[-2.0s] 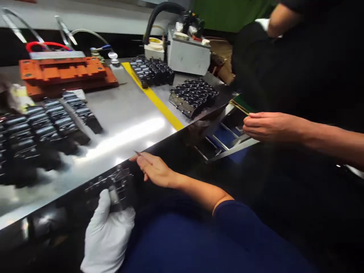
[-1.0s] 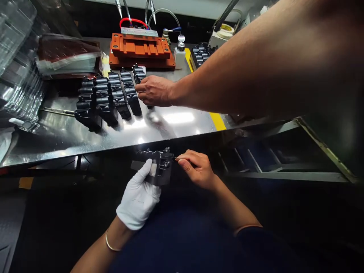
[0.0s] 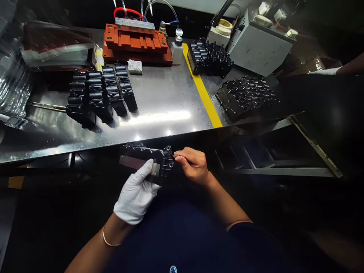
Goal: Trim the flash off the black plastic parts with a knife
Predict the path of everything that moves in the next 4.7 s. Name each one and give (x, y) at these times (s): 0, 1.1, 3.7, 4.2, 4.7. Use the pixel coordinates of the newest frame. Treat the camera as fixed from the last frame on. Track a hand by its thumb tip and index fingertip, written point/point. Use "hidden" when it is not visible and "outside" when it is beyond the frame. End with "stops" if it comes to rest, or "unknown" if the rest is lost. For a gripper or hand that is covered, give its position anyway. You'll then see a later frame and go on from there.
black plastic molded part: (147, 161) (128, 156) hidden hidden (175, 174)
thin metal trimming knife: (175, 155) (177, 161) (226, 148) (208, 152) (190, 156)
left hand: (148, 165)/(155, 153) (158, 165)/(149, 155) unknown
right hand: (176, 159)/(170, 159) (175, 159)/(176, 166) (195, 170)/(191, 169) unknown

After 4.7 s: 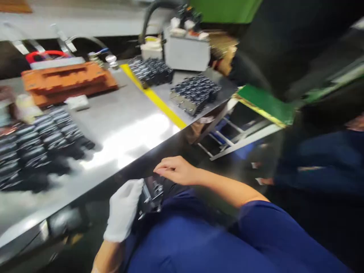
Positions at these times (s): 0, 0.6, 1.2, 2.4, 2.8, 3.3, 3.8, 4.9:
black plastic molded part: (151, 195) (152, 201) (147, 203) (150, 205) (150, 205) (146, 199) (145, 196) (143, 194)
thin metal trimming knife: (159, 170) (158, 178) (154, 182) (158, 188) (160, 190) (158, 186) (159, 182) (159, 174)
left hand: (143, 179)/(144, 186) (147, 184)/(146, 196) (140, 186)/(140, 196) (141, 187)/(140, 196) (141, 187)/(140, 197) (135, 183)/(136, 194) (135, 180)/(134, 195) (134, 173)/(141, 187)
right hand: (155, 173)/(152, 174) (154, 181)/(152, 184) (153, 183)/(158, 192) (156, 188)/(167, 195) (161, 206)/(167, 198) (152, 203)/(164, 189) (153, 197)/(166, 189) (154, 176)/(156, 179)

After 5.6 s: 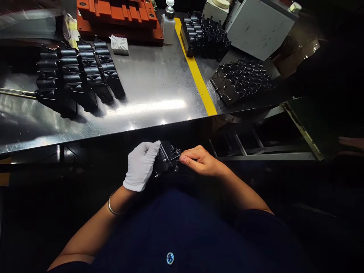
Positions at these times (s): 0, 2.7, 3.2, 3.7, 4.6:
black plastic molded part: (165, 159) hidden hidden (124, 66) (124, 66)
black plastic molded part: (224, 88) (224, 88) (188, 93) (157, 133) (162, 132)
thin metal trimming knife: (180, 157) (255, 118) (219, 113) (181, 107) (187, 110)
right hand: (180, 160)/(191, 170) (241, 96)/(244, 89) (198, 101)/(206, 101) (179, 109)/(178, 112) (171, 104)/(174, 109)

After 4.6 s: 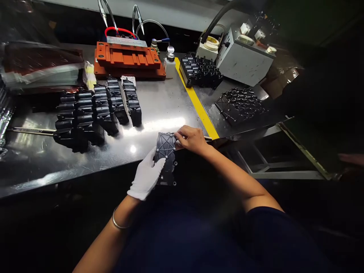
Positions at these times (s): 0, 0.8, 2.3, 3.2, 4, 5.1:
black plastic molded part: (166, 158) (165, 158) (166, 157) (166, 156) (166, 157) (175, 177)
thin metal trimming knife: (191, 137) (191, 144) (193, 146) (192, 152) (191, 154) (212, 178)
right hand: (176, 133)/(178, 136) (179, 143)/(181, 146) (179, 145)/(181, 148) (181, 149)/(181, 153) (180, 150)/(181, 154) (192, 165)/(192, 164)

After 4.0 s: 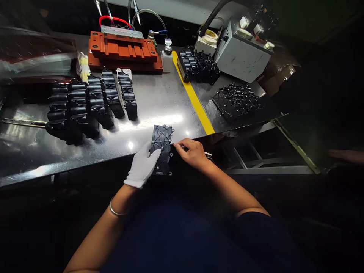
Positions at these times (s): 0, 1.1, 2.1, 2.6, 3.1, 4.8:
black plastic molded part: (162, 150) (168, 169) (149, 168) (139, 168) (132, 170) (84, 172)
thin metal trimming knife: (187, 148) (206, 171) (186, 149) (167, 167) (181, 154) (182, 164)
right hand: (176, 144)/(177, 148) (186, 157)/(187, 157) (184, 153)/(180, 151) (161, 169)/(158, 167) (172, 158)/(172, 148) (181, 161)/(177, 161)

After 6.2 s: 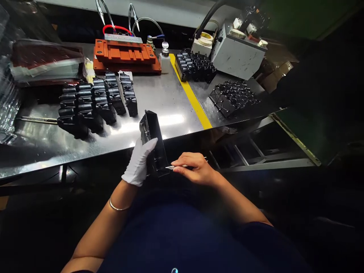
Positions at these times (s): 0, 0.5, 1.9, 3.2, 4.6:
black plastic molded part: (154, 144) (163, 160) (150, 186) (165, 164) (167, 170)
thin metal trimming knife: (182, 165) (184, 139) (183, 151) (191, 154) (188, 155)
left hand: (156, 138)/(155, 135) (168, 153)/(166, 143) (154, 179)/(165, 179) (168, 174)/(160, 159) (162, 178)/(160, 166)
right hand: (174, 169)/(169, 168) (176, 141)/(173, 140) (181, 155)/(179, 152) (178, 169)/(184, 157) (184, 158)/(186, 164)

